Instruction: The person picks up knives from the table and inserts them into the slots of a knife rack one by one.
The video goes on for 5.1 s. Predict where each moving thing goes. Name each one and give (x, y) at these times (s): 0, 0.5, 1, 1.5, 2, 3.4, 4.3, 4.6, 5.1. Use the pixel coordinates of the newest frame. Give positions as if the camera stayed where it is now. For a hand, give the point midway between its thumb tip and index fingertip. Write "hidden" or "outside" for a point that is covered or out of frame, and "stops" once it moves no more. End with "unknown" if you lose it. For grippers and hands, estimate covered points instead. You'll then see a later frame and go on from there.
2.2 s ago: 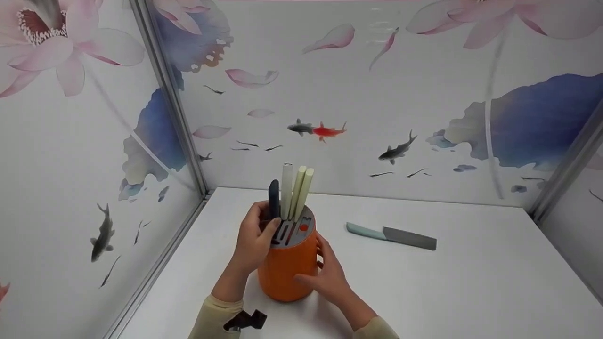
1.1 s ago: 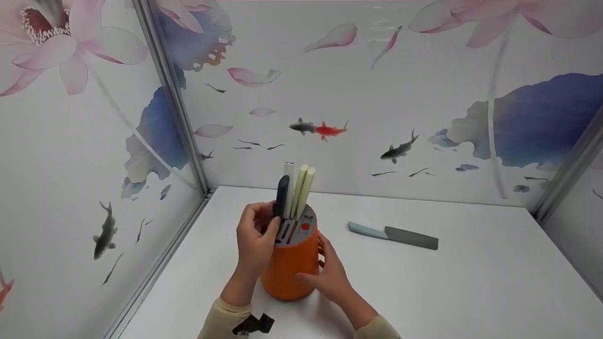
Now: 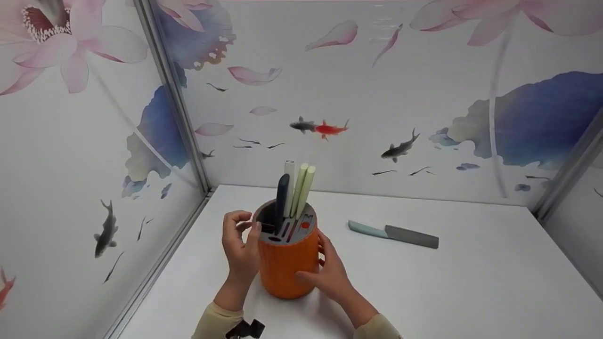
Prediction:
knife with light blue handle and gray blade: (393, 233) (393, 233) (393, 233) (393, 233) (393, 233) (406, 244) (399, 251) (353, 249) (375, 257)
left hand: (260, 221) (260, 222) (268, 230) (276, 234) stops
right hand: (309, 248) (309, 248) (309, 247) (309, 247) (323, 243) (374, 249) (364, 255) (358, 254) (363, 242)

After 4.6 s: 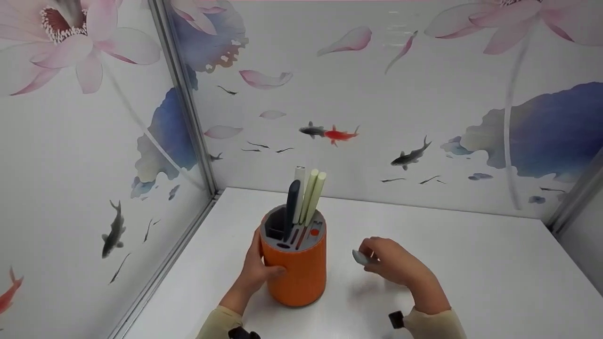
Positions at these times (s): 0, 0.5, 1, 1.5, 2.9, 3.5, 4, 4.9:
knife with light blue handle and gray blade: (364, 259) (387, 269) (378, 266) (377, 260) (382, 233) (375, 220) (362, 213) (340, 218)
right hand: (367, 264) (373, 252) (379, 239) (386, 229) (406, 207) (410, 203) (405, 195) (376, 201)

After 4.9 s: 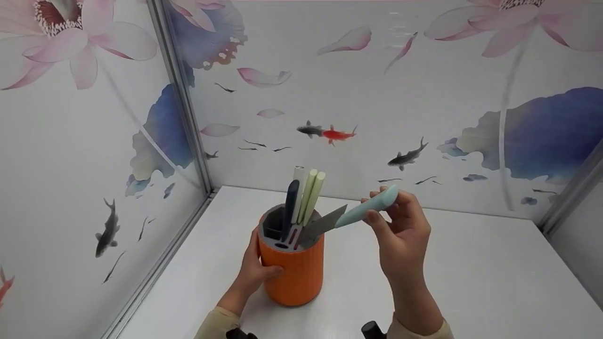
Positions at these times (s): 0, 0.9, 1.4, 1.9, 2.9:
knife with light blue handle and gray blade: (340, 218) (320, 216) (302, 222) (302, 224) (300, 217)
right hand: (376, 202) (343, 194) (307, 212) (307, 216) (312, 234)

